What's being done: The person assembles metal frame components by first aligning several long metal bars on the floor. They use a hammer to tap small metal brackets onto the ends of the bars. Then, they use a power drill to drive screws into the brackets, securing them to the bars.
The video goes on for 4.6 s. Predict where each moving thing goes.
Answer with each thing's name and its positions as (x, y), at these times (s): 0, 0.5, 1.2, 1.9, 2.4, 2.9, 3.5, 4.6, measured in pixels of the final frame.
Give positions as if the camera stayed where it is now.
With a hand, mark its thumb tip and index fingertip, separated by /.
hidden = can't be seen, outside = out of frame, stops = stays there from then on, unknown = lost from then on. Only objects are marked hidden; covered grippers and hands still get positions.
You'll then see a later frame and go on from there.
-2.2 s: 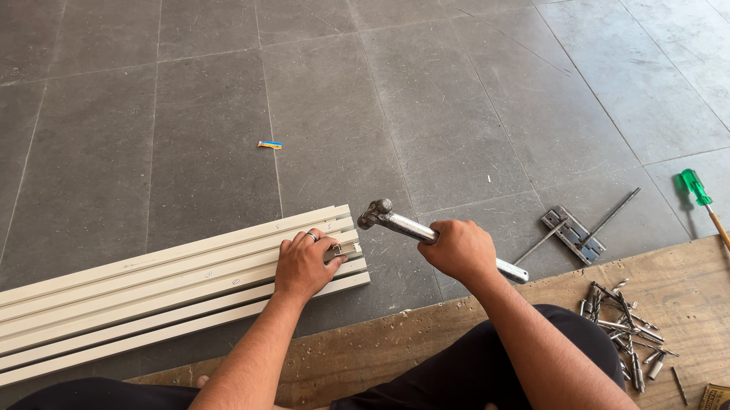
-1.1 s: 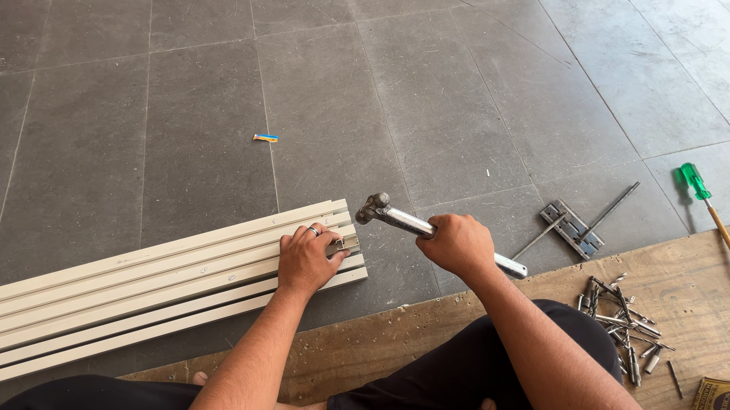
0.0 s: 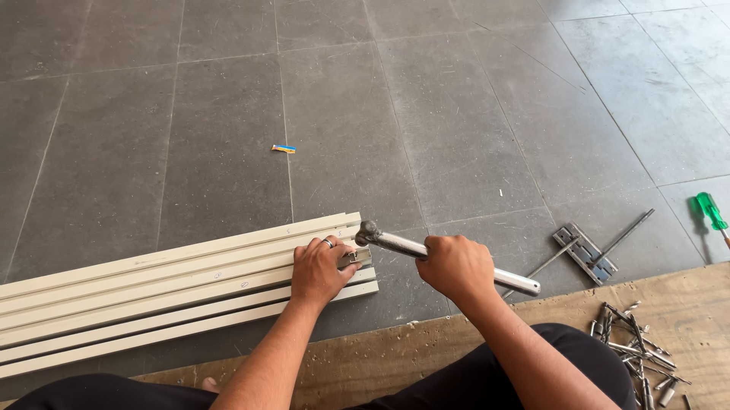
ball-peen hammer with steel handle: (431, 254) (435, 246) (437, 242) (436, 242) (436, 243) (414, 232) (434, 237) (434, 240)
small rectangular metal bracket: (356, 257) (347, 242) (352, 241) (351, 241) (352, 241) (353, 243) (337, 215) (348, 230)
left hand: (357, 267)/(349, 254) (350, 249)/(339, 236) (350, 255)/(344, 240) (351, 254)/(345, 239) (351, 254)/(345, 239) (352, 255)/(347, 242) (345, 231)/(333, 220) (344, 244)/(340, 229)
right hand: (424, 255)/(432, 260) (429, 251)/(438, 252) (432, 249)/(439, 251) (431, 250)/(439, 252) (431, 251)/(438, 250) (411, 240)/(416, 245) (430, 243)/(437, 248) (429, 246)/(437, 248)

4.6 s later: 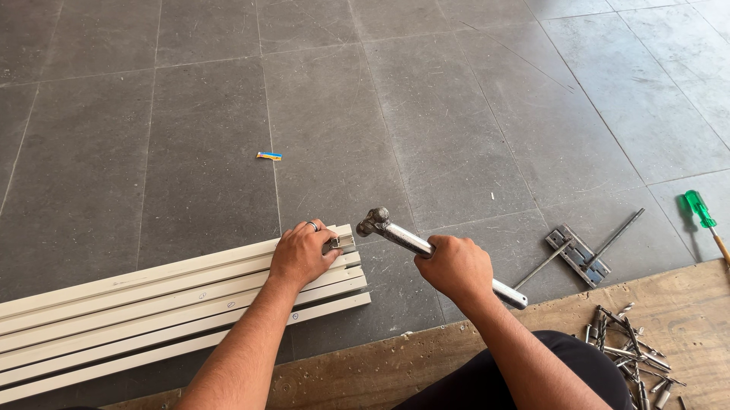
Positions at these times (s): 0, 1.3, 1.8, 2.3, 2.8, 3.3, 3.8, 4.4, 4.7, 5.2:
ball-peen hammer with steel handle: (429, 249) (397, 243) (410, 246) (413, 246) (416, 246) (412, 246) (398, 253) (443, 243) (445, 246) (452, 259)
small rectangular metal bracket: (340, 241) (343, 242) (343, 242) (336, 230) (339, 231) (341, 232) (339, 236) (350, 216) (388, 234) (388, 234)
left hand: (337, 255)/(332, 240) (340, 255)/(335, 241) (343, 250)/(336, 237) (335, 242)/(328, 228) (339, 242)/(332, 228) (339, 242)/(332, 229) (335, 243)/(330, 230) (349, 224)/(338, 213) (368, 236)/(355, 208) (302, 316)/(282, 265)
right hand: (423, 257)/(432, 258) (387, 258)/(396, 234) (401, 258)/(414, 240) (405, 254)/(418, 242) (406, 251)/(419, 239) (399, 248)/(413, 234) (383, 257)/(397, 239) (430, 240)/(444, 231) (433, 248)/(443, 234) (377, 302)/(381, 280)

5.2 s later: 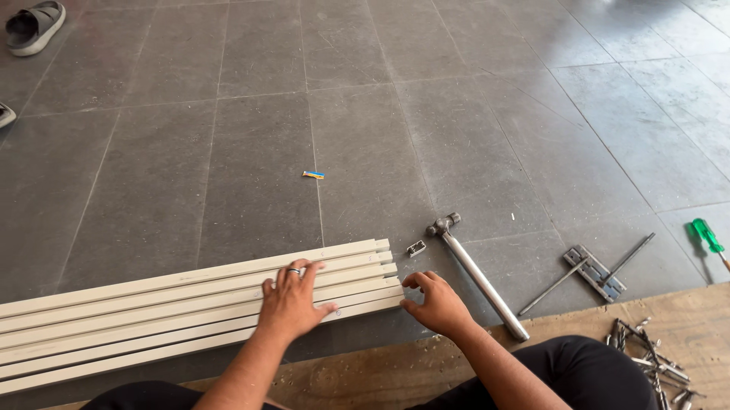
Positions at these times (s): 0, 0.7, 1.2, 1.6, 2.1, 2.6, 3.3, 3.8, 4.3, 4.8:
pair of long cream metal bars: (205, 337) (202, 336) (199, 345) (204, 341) (209, 341) (244, 346) (324, 316) (366, 300) (218, 348) (218, 348)
left hand: (337, 310)/(319, 264) (344, 330)/(334, 290) (342, 319)/(335, 295) (355, 324)/(343, 301) (354, 332)/(345, 299) (350, 340)/(345, 301) unknown
right hand: (405, 301)/(408, 282) (393, 309)/(399, 289) (388, 308)/(399, 304) (401, 290)/(407, 308) (399, 294)/(405, 301) (404, 316)/(407, 290) (559, 299)/(571, 275) outside outside outside/(542, 370)

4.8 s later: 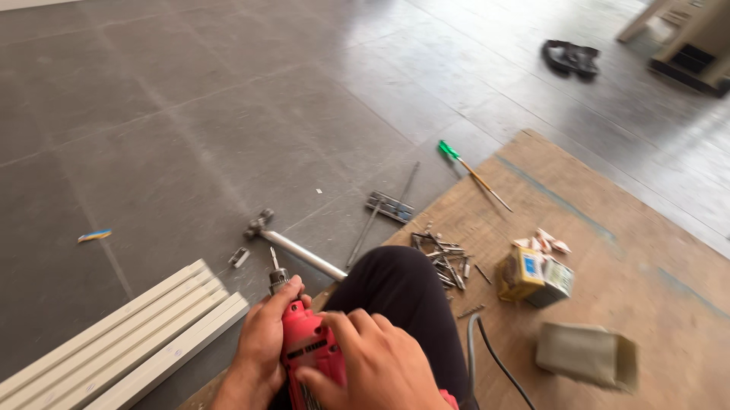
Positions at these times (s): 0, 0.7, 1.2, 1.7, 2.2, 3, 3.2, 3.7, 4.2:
red corded power drill: (308, 347) outside outside outside outside outside outside outside (265, 392)
left hand: (295, 276)/(304, 292) (219, 342)/(219, 358) (224, 350)/(222, 359) (219, 352)/(214, 364) (225, 351)/(220, 364) (233, 352)/(228, 364) (228, 348)/(220, 362) (238, 346)/(231, 363) (248, 344)/(244, 358)
right hand: (315, 374)/(336, 318) outside/(297, 390) outside/(306, 388) outside/(316, 406) outside/(327, 409) outside outside outside/(313, 398) (434, 231)/(432, 221)

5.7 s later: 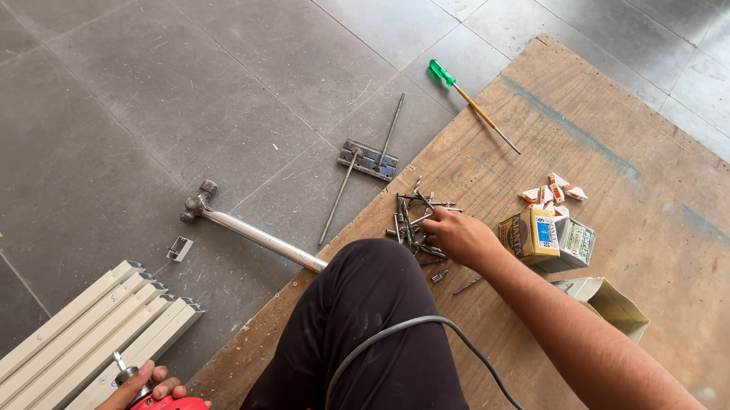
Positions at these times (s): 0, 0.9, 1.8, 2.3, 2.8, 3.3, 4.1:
red corded power drill: (165, 402) (158, 400) outside outside outside outside (139, 379)
dark drill bit: hidden hidden hidden (322, 158) (213, 122) (213, 122) hidden
metal chuck key: hidden hidden hidden (308, 225) (241, 258) (205, 153) hidden
left hand: (147, 359)/(156, 371) (137, 350)/(151, 364) (136, 369)/(141, 375) (119, 377)/(133, 400) (121, 366)/(136, 383) (154, 331)/(166, 342) (100, 337)/(118, 340)
right hand: (426, 240)/(426, 229) (434, 232)/(435, 228) (459, 229)/(468, 223) (298, 214)/(314, 205) (225, 249)/(238, 243) (195, 129)/(199, 111) (353, 160)/(361, 161)

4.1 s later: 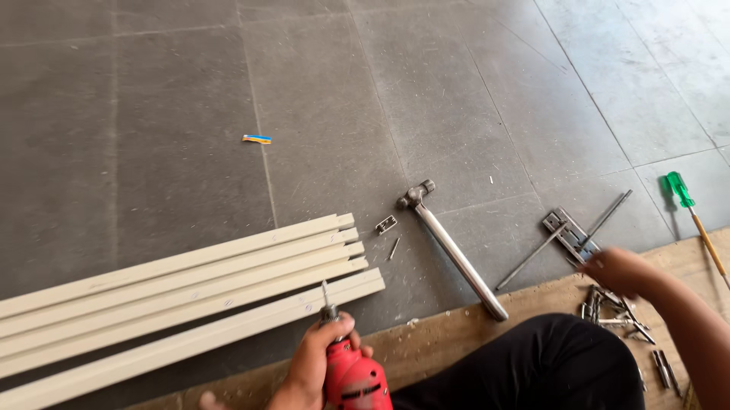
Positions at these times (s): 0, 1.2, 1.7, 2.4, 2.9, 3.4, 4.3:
red corded power drill: (356, 382) outside outside (237, 406) outside outside outside
metal chuck key: hidden (421, 334) (410, 336) (308, 407) (312, 384) (317, 388) (329, 393)
left hand: (344, 325)/(348, 332) (342, 387)/(346, 393) (326, 381)/(336, 393) (263, 375)/(272, 376) (262, 370)/(278, 378) (264, 373)/(282, 374) (280, 405)/(303, 409)
right hand: (579, 270)/(581, 273) (416, 338)/(411, 340) (412, 344)/(405, 336) outside (305, 403)/outside outside outside

